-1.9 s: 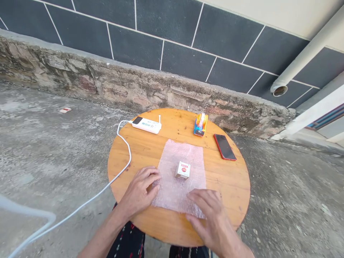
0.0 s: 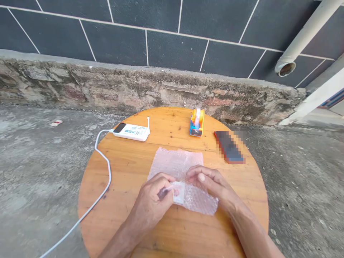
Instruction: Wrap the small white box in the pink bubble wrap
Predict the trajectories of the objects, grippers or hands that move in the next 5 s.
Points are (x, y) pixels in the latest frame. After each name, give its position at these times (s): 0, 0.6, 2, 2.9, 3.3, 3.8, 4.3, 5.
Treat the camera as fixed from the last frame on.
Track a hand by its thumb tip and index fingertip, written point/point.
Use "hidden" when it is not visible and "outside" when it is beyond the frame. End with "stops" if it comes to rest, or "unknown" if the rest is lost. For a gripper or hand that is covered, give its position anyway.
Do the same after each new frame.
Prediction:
small white box: (176, 192) (178, 195) (172, 193) (172, 194) stops
pink bubble wrap: (182, 181) (180, 181) (175, 181) (179, 179) (181, 180) (179, 178) (179, 179) (182, 176)
left hand: (172, 189)/(175, 196) (170, 191)/(175, 198) (136, 203)/(135, 195) (164, 195)/(159, 199) (167, 194)/(165, 195) (166, 195)/(163, 206) (165, 196)/(162, 196) (168, 195)/(165, 196)
right hand: (198, 179)/(188, 180) (190, 188)/(193, 192) (179, 201)/(171, 199) stops

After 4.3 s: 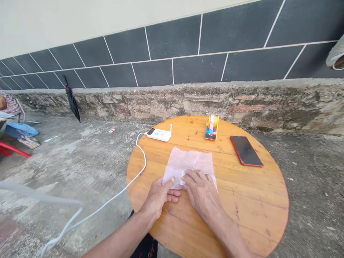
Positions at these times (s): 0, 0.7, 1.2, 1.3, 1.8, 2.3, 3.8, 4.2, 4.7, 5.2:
small white box: (183, 179) (182, 179) hidden hidden hidden hidden (187, 180) (187, 180) (189, 183) hidden
left hand: (177, 177)/(177, 179) (180, 177)/(178, 178) (182, 177)/(184, 179) (182, 180)/(185, 180) (180, 186)/(189, 181) (183, 189)/(194, 182) (183, 184)/(190, 188) (182, 184)/(189, 189) stops
right hand: (188, 183)/(182, 181) (187, 183)/(182, 181) (190, 184)/(183, 180) (191, 184)/(184, 182) (194, 185)/(187, 171) (198, 189)/(184, 174) (200, 182)/(204, 187) (198, 179)/(201, 186) (192, 177)/(194, 182) (189, 181)/(188, 173)

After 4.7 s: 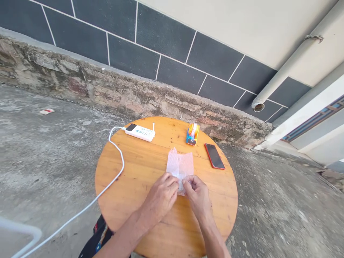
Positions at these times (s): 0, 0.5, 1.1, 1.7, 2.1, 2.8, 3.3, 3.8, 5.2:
left hand: (175, 187)/(180, 192) (175, 187)/(179, 193) (172, 190)/(180, 186) (174, 185)/(178, 183) (174, 186)/(179, 187) (172, 186)/(176, 189) (172, 184)/(177, 188) stops
right hand: (184, 179)/(184, 185) (181, 184)/(178, 176) (182, 186)/(177, 171) (183, 188)/(178, 166) (182, 188)/(177, 166) (193, 181)/(185, 169) (189, 167)/(184, 168) (182, 167)/(181, 172) (184, 171)/(179, 173)

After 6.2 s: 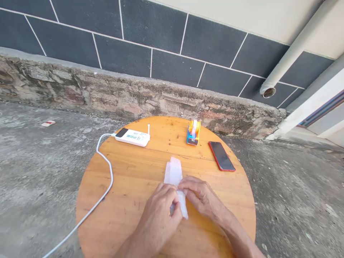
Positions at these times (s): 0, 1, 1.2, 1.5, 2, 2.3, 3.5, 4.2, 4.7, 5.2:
small white box: hidden (176, 209) (176, 207) (174, 207) (174, 207) (175, 207) (175, 207) (174, 203) (172, 194) (172, 190)
pink bubble wrap: (176, 186) (175, 186) (175, 188) (175, 189) (175, 190) (175, 190) (173, 193) (172, 192) (170, 188) (170, 186)
left hand: (171, 205)/(176, 208) (172, 204)/(176, 205) (169, 200)/(175, 198) (162, 188)/(176, 187) (165, 188)/(180, 189) (166, 190)/(178, 195) (167, 179)/(166, 186) (163, 185)/(161, 187) (161, 183)/(159, 187) (168, 203)/(170, 175)
right hand: (187, 191)/(177, 191) (182, 214)/(172, 198) (183, 213)/(173, 201) (183, 213)/(174, 202) (185, 214)/(174, 201) (184, 215)/(173, 201) (178, 206)/(171, 200) (175, 200)/(171, 198) (172, 189)/(173, 192) (171, 184)/(171, 188)

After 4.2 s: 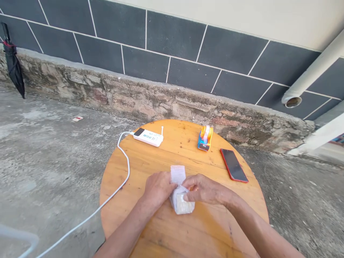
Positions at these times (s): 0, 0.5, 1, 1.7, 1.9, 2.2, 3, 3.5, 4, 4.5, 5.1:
small white box: (184, 203) (182, 194) (182, 190) (179, 182) (179, 193) (178, 198) stops
pink bubble wrap: (182, 193) (180, 188) (181, 186) (179, 180) (179, 191) (178, 196) (179, 196) (179, 196) stops
left hand: (174, 185)/(171, 187) (172, 183)/(170, 186) (179, 202)/(181, 176) (178, 178)/(178, 183) (177, 186)/(176, 190) (176, 192)/(175, 198) (178, 193)/(178, 192) (175, 193)/(174, 189) (173, 193)/(176, 177) (176, 193)/(181, 188) (176, 195)/(180, 192)
right hand: (185, 199)/(181, 198) (182, 189)/(182, 192) (182, 184)/(181, 188) (181, 179)/(180, 180) (182, 189)/(183, 193) (182, 195)/(179, 193) (188, 204)/(186, 185) (189, 173)/(185, 177) (184, 179)/(182, 184) (186, 179)/(185, 186) (184, 184)/(184, 190)

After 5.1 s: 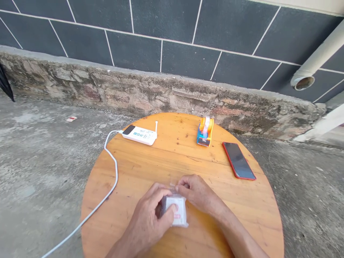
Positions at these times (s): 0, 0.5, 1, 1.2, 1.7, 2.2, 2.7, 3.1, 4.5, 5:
small white box: (175, 211) (176, 212) (176, 213) (176, 213) (176, 211) (176, 210) (177, 209) (176, 211) (175, 204) (175, 197)
pink bubble wrap: (175, 209) (176, 211) (176, 210) (175, 211) (176, 209) (176, 209) (177, 209) (176, 211) (175, 203) (175, 197)
left hand: (171, 205)/(175, 200) (170, 208)/(175, 200) (170, 208)/(174, 201) (170, 208)/(174, 199) (170, 205)/(173, 190) (169, 206)/(173, 190) (170, 203)/(173, 189) (170, 203)/(175, 191) (166, 214)/(175, 190) (167, 207)/(172, 182)
right hand: (180, 188)/(181, 195) (182, 188)/(182, 196) (175, 184)/(176, 168) (175, 182)/(174, 169) (176, 185)/(172, 181) (178, 181)/(175, 179) (178, 187)/(175, 190) (181, 195)/(170, 197) (191, 184)/(182, 176) (183, 208)/(179, 175)

